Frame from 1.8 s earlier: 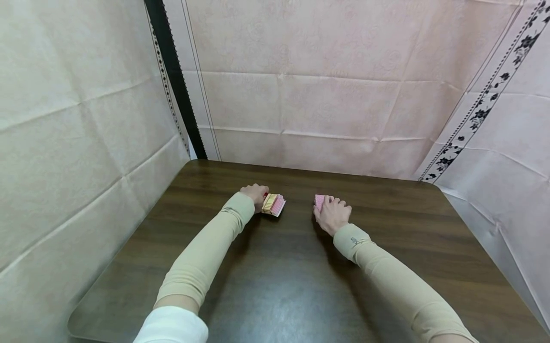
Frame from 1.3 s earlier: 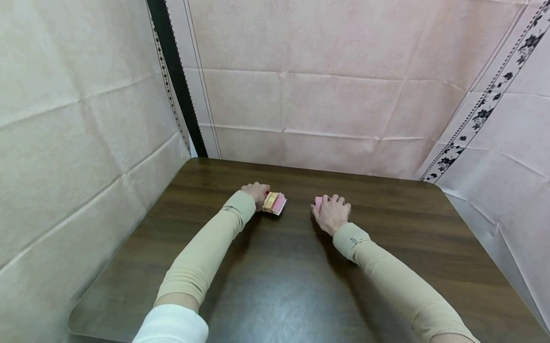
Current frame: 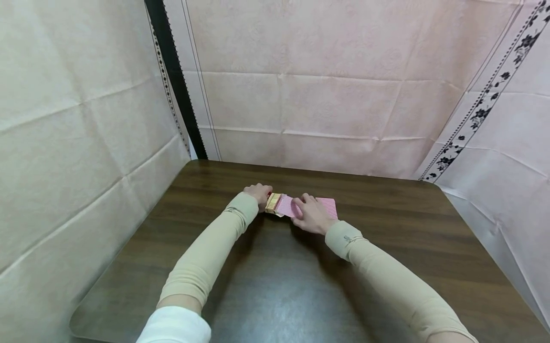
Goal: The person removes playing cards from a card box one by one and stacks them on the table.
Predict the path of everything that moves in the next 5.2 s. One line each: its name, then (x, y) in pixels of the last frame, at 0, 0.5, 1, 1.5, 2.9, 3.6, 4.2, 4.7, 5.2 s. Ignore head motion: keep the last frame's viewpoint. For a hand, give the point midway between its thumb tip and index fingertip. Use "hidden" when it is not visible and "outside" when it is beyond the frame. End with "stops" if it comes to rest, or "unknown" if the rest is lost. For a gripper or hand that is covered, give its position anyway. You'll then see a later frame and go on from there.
pink-backed playing card: (288, 207) (322, 200) (322, 205) hidden (327, 207) hidden hidden hidden hidden
pink-backed playing card: hidden hidden hidden hidden (293, 208) (324, 204) (326, 208) stops
right hand: (291, 211) (320, 203) (320, 207) (295, 204) (295, 212) (322, 205) (318, 205) (285, 213) (281, 215)

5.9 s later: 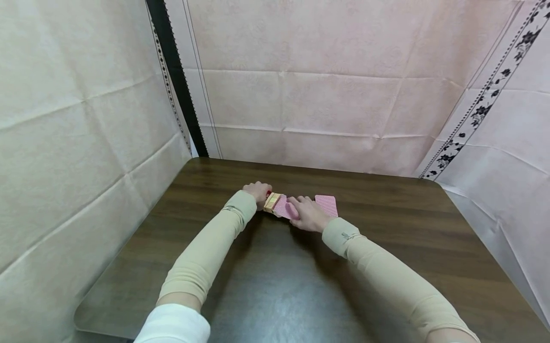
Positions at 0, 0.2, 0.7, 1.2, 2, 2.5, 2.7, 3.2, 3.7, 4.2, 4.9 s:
pink-backed playing card: (286, 208) (293, 209) (320, 199) (322, 203) (327, 206) (327, 206) (327, 206) (327, 206) hidden hidden hidden
pink-backed playing card: hidden hidden hidden hidden hidden (286, 203) (285, 205) (287, 206) (319, 198) (324, 203) (327, 205)
right hand: (287, 211) (296, 209) (318, 202) (319, 204) (285, 210) (282, 213) (279, 214) (289, 212) (320, 203) (323, 204) (287, 208)

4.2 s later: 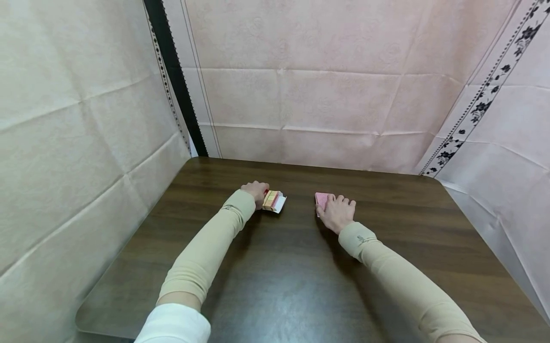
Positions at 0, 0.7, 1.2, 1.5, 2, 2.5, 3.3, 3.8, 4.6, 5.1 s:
pink-backed playing card: hidden hidden (287, 202) (286, 204) (290, 206) (317, 197) (322, 200) (327, 202) stops
right hand: (322, 203) (286, 207) (284, 211) (281, 212) (292, 211) (319, 202) (321, 201) (295, 202) (284, 210) (281, 209)

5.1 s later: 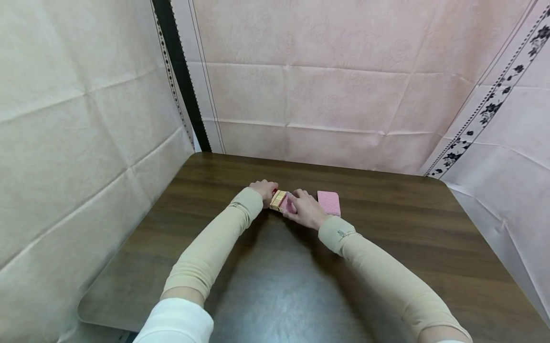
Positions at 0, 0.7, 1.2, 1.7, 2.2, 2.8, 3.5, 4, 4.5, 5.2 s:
pink-backed playing card: (289, 203) (318, 192) (325, 198) (327, 200) (329, 202) (329, 202) (329, 202) (329, 202) hidden hidden
pink-backed playing card: hidden hidden hidden hidden hidden (286, 200) (285, 203) (291, 205) (321, 193) (324, 201)
right hand: (283, 207) (316, 197) (324, 199) (301, 198) (281, 208) (284, 206) (281, 209) (295, 211) (319, 199) (323, 202)

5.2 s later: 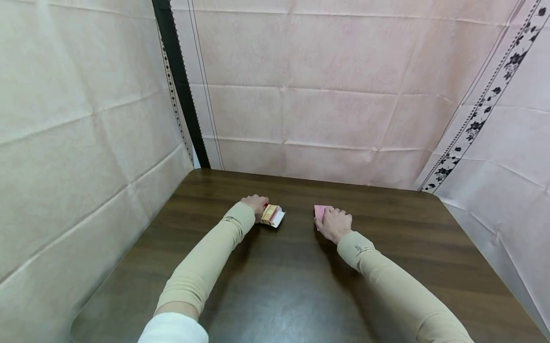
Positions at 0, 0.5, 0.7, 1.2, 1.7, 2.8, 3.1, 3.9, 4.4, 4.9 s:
pink-backed playing card: hidden hidden hidden (284, 214) (286, 217) (323, 211) (323, 212) (326, 216) stops
right hand: (320, 215) (291, 217) (281, 219) (281, 224) (279, 226) (323, 212) (322, 214) (283, 222) (278, 222) (285, 223)

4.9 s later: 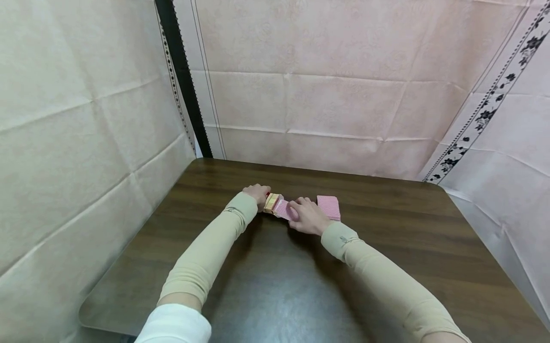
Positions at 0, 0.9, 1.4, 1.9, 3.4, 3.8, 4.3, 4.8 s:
pink-backed playing card: (285, 210) (327, 199) (329, 205) stops
right hand: (287, 214) (323, 202) (317, 201) (283, 210) (283, 207) (285, 205) stops

